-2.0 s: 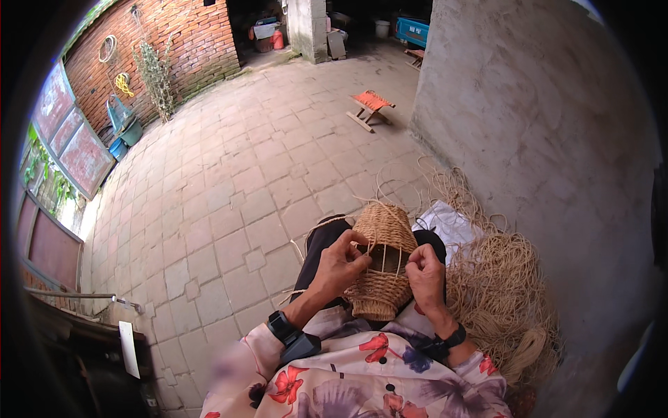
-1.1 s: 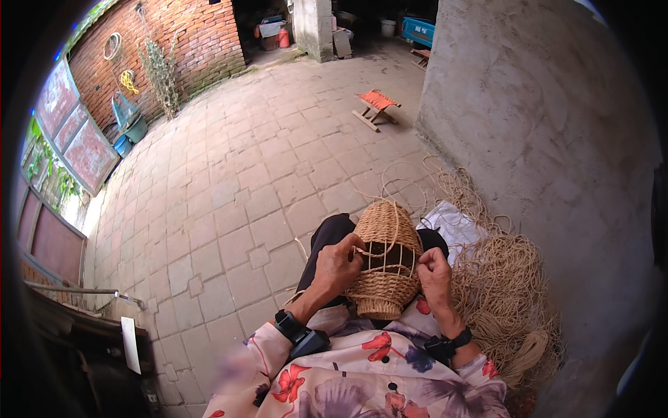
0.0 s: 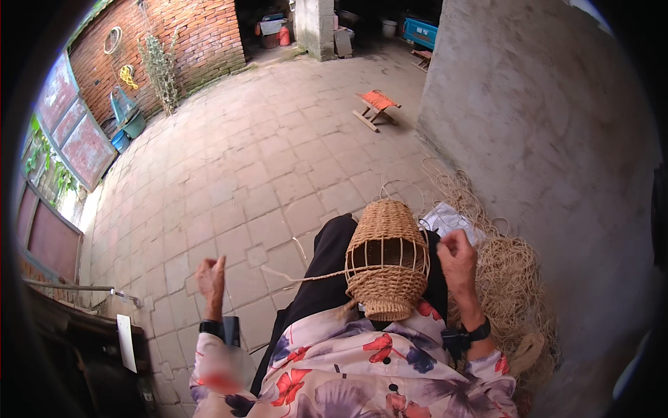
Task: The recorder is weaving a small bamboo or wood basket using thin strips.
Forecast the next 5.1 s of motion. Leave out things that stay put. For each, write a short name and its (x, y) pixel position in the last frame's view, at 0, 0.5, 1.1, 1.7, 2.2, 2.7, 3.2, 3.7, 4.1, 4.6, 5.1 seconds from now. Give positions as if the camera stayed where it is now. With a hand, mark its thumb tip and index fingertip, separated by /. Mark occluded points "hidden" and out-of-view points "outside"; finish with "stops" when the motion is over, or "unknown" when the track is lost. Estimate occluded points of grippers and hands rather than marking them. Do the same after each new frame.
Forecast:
thin tan weaving strip: (318, 277) (344, 258) (344, 248) (348, 238) (349, 238) (350, 229) (356, 224) (367, 248) (377, 252) (313, 269) (344, 269)
left hand: (223, 259)/(217, 266) (354, 288)/(347, 280) (307, 273)/(307, 258) (381, 265)/(369, 260) (375, 259)/(368, 254) (376, 262)/(377, 249) (351, 261)/(351, 248) (358, 252)/(358, 255) (368, 260)/(370, 250) (241, 250)/(244, 261) (326, 268)/(331, 277)
right hand: (438, 247)/(441, 245) (397, 251)/(402, 245) (416, 254)/(415, 252) (405, 262)/(406, 260) (405, 262)/(406, 259) (403, 261)/(404, 258) (409, 262)/(410, 259) (415, 266)/(416, 264) (416, 274)/(418, 273) (417, 273)/(419, 271) (383, 256)/(380, 251)

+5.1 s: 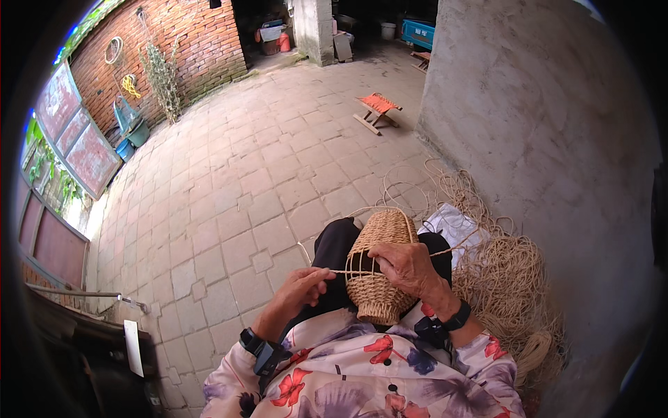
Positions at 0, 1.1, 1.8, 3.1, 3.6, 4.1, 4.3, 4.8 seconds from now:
thin tan weaving strip: (344, 272) (348, 235) (369, 251) (355, 255) (329, 272) (366, 219) (370, 218) (358, 230)
left hand: (327, 271)/(333, 280) (371, 249)/(372, 248) (354, 259)/(353, 251) (335, 267)/(340, 258) (289, 254)/(284, 251) (362, 261)/(362, 241) (365, 269)/(366, 251) (378, 263)/(371, 259)
right hand: (383, 258)/(379, 253) (400, 269)/(390, 265) (406, 268)/(400, 266) (420, 271)/(415, 265) (424, 272)/(419, 267) (425, 269)/(421, 264) (427, 265)/(422, 260) (401, 276)/(396, 270)

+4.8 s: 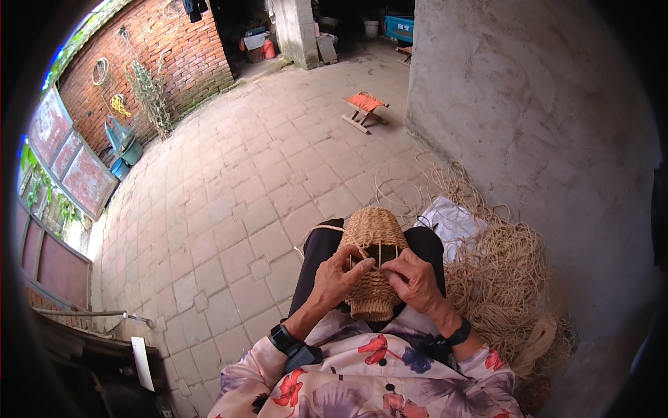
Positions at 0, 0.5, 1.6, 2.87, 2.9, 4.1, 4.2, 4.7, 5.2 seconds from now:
thin tan weaving strip: (344, 231) (335, 245) (356, 252) (318, 284) (323, 281) (330, 224) (353, 240) (358, 249) (341, 259)
left hand: (367, 263)/(361, 259) (355, 264)/(355, 261) (334, 259)/(336, 264) (294, 265)/(294, 259) (304, 267)/(305, 261) (350, 242)/(355, 235) (350, 241)/(355, 229) (362, 260)/(364, 240) (336, 267)/(336, 265)
right hand: (391, 274)/(386, 268) (396, 267)/(394, 262) (407, 265)/(408, 263) (415, 271)/(417, 268) (415, 271)/(416, 268) (370, 277)/(370, 268) (368, 280)/(369, 268) (371, 279)/(373, 275) (374, 259)/(375, 257)

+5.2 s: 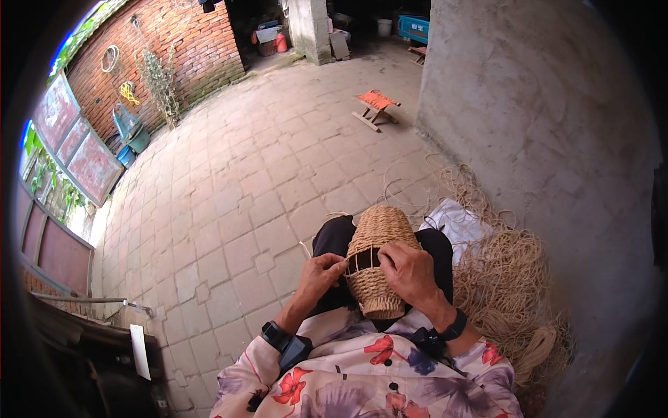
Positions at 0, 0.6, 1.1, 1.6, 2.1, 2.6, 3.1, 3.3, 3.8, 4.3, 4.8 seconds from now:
thin tan weaving strip: (350, 257) (366, 247) (359, 251) (360, 243) (356, 247) (356, 272) (357, 269) (362, 261) (370, 252) (368, 249) (332, 247)
left hand: (344, 264)/(344, 262) (364, 258)/(364, 254) (358, 262)/(357, 256) (351, 256)/(353, 245) (360, 263)/(358, 237) (347, 268)/(347, 264) (352, 263)/(350, 256) (340, 259)/(335, 253) (353, 268)/(359, 256) (358, 256)/(362, 236) (295, 231)/(299, 213)
right hand: (383, 259)/(385, 256) (398, 255)/(396, 253) (409, 262)/(411, 259) (419, 260)/(420, 259) (421, 264)/(422, 262) (424, 265)/(425, 262) (384, 255)/(383, 249) (415, 254)/(414, 250) (430, 262)/(429, 259) (427, 268)/(427, 266) (420, 266)/(419, 264)

